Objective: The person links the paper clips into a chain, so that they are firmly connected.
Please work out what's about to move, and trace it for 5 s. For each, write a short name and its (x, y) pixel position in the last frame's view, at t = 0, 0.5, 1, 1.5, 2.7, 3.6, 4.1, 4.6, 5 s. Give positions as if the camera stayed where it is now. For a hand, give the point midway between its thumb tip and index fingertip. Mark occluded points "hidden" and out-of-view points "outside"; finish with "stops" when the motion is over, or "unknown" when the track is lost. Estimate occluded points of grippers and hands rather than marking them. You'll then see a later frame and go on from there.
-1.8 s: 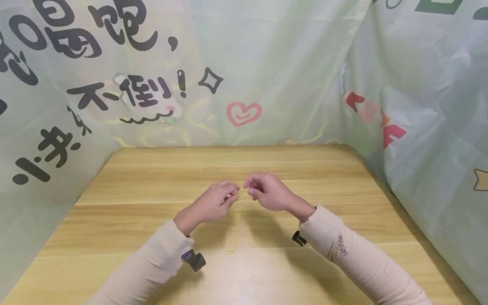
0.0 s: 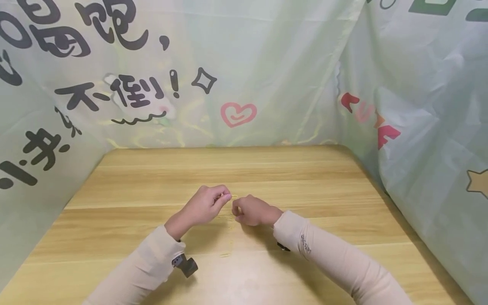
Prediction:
yellow paper clip: hidden hidden hidden hidden (253, 203) (251, 185) stops
right hand: (239, 218) (232, 217) (231, 219) (239, 220) (261, 207) (255, 186) (256, 182) stops

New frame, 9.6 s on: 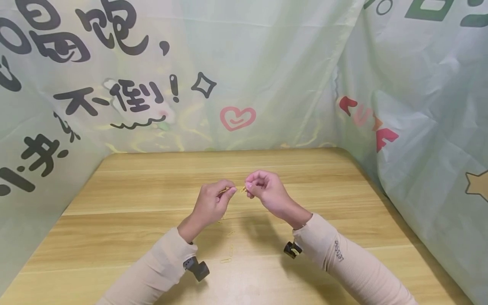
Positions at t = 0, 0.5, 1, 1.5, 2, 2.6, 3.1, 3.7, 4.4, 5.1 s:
left hand: (239, 191) (240, 191) (240, 191) (239, 190) (239, 190) (238, 190) (238, 191) (237, 195) (239, 196) (231, 196)
right hand: (250, 186) (250, 186) (250, 185) (247, 186) (245, 188) (243, 190) (245, 191) (251, 188) (249, 188) (241, 220)

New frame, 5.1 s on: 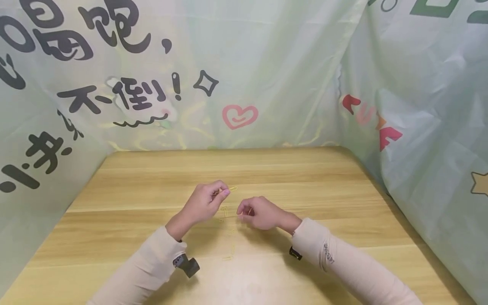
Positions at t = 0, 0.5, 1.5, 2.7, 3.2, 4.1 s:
yellow paper clip: hidden hidden hidden (245, 199) (247, 190) (247, 187)
right hand: (242, 218) (237, 231) (244, 227) (246, 200) (250, 190) (253, 189)

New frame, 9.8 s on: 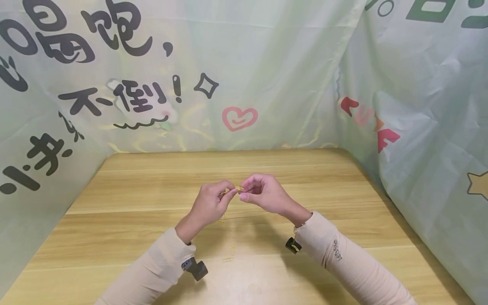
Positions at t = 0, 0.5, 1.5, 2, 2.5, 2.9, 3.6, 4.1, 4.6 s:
right hand: (244, 194) (245, 190) (252, 184) (251, 185) (248, 187) (247, 190) (244, 191) (245, 190) (246, 206)

